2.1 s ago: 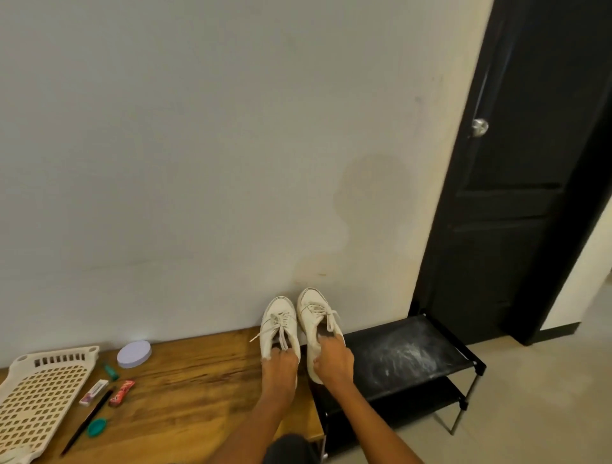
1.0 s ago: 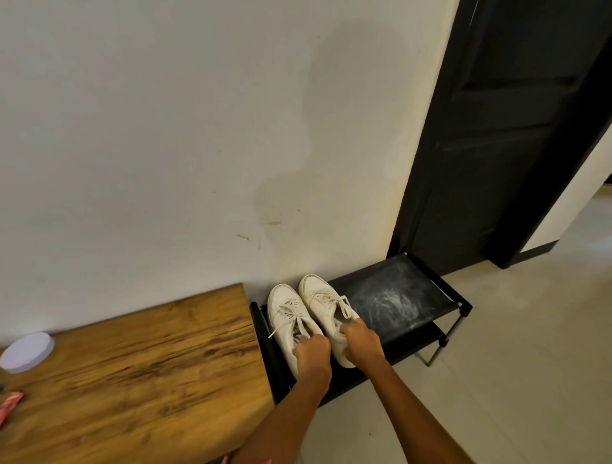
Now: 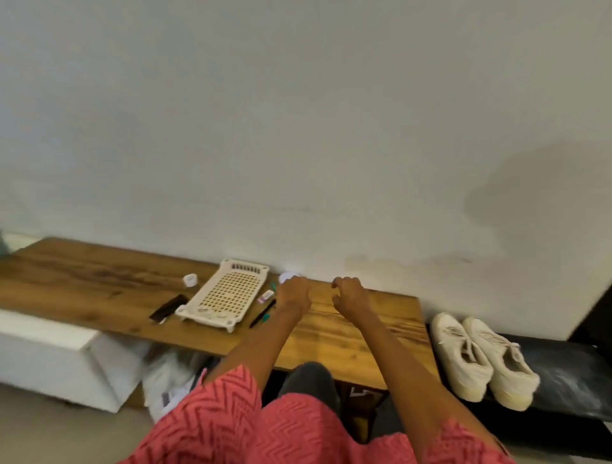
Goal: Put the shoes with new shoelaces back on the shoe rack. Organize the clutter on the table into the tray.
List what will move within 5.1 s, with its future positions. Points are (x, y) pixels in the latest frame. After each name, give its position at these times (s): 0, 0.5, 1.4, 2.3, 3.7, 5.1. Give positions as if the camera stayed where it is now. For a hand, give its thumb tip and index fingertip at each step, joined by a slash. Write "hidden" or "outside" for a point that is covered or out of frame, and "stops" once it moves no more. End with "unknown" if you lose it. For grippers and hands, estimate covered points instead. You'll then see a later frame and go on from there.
black pen: (262, 313) (262, 313) (265, 305) (240, 287) (218, 309) (218, 309)
round teal cap: (266, 317) (266, 317) (267, 318) (276, 285) (235, 302) (235, 302)
white and pink eraser: (266, 296) (266, 296) (266, 296) (266, 296) (258, 298) (222, 299)
left hand: (299, 292)/(297, 289) (218, 338)/(215, 335) (255, 317)/(250, 301) (228, 285)/(231, 281) (214, 295)/(216, 288) (227, 295)/(215, 291)
right hand: (331, 294)/(329, 284) (266, 340)/(263, 331) (266, 321)/(266, 312) (271, 288)/(277, 279) (248, 295)/(257, 289) (281, 314)/(276, 309)

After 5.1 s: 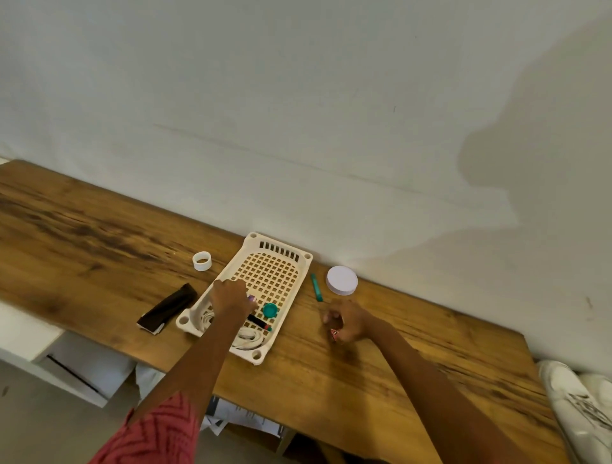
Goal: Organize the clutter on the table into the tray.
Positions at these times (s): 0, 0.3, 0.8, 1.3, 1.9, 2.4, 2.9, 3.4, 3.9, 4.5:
white and pink eraser: (251, 299) (244, 301) (237, 300) hidden hidden (227, 300) stops
small red packet: (334, 334) (321, 304) (236, 285) (242, 290) (242, 291) (232, 291) stops
flat teal stick: (317, 287) (317, 287) (317, 287) (316, 283) (265, 273) (237, 285) (252, 289) stops
small white tape ring: (202, 260) (202, 260) (202, 260) (202, 260) (202, 260) (202, 260) (202, 259) (279, 286) (253, 309) (253, 307)
flat black pouch: (167, 308) (167, 308) (167, 308) (167, 308) (167, 308) (157, 317) (179, 299) (223, 269) (212, 276) (254, 283)
left hand: (257, 295)/(241, 285) (251, 297)/(235, 285) (244, 301)/(219, 281) (251, 294)/(223, 279) (249, 291)/(233, 282) (204, 280)/(199, 274) (170, 303)/(164, 299) (213, 269)/(212, 268) (201, 278)/(200, 272) (251, 272)/(250, 264)
right hand: (335, 338)/(327, 327) (316, 302)/(315, 295) (239, 288)/(241, 282) (319, 287)/(323, 282) (273, 282)/(270, 277) (238, 269)/(241, 258) (207, 259)/(209, 253) (278, 293)/(283, 289) (257, 313)/(257, 305) (261, 279)/(261, 271)

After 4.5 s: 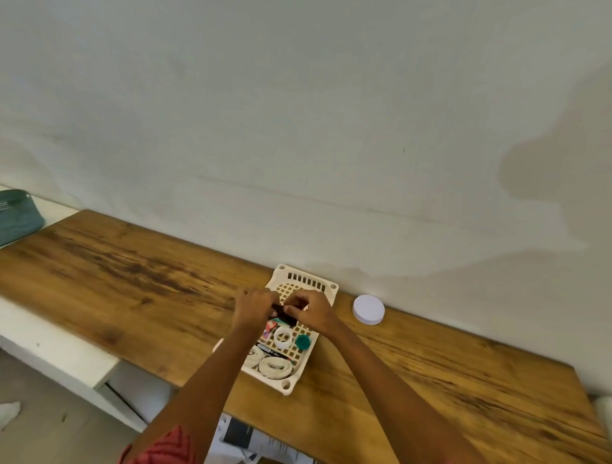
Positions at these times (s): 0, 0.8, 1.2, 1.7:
flat black pouch: (283, 314) (298, 315) (293, 323) (302, 327)
left hand: (280, 304)/(279, 296) (279, 313)/(291, 298) (283, 316)/(288, 302) (302, 317)/(286, 307)
right hand: (290, 310)/(289, 302) (307, 315)/(305, 311) (301, 307)/(301, 302) (355, 305)/(378, 296)

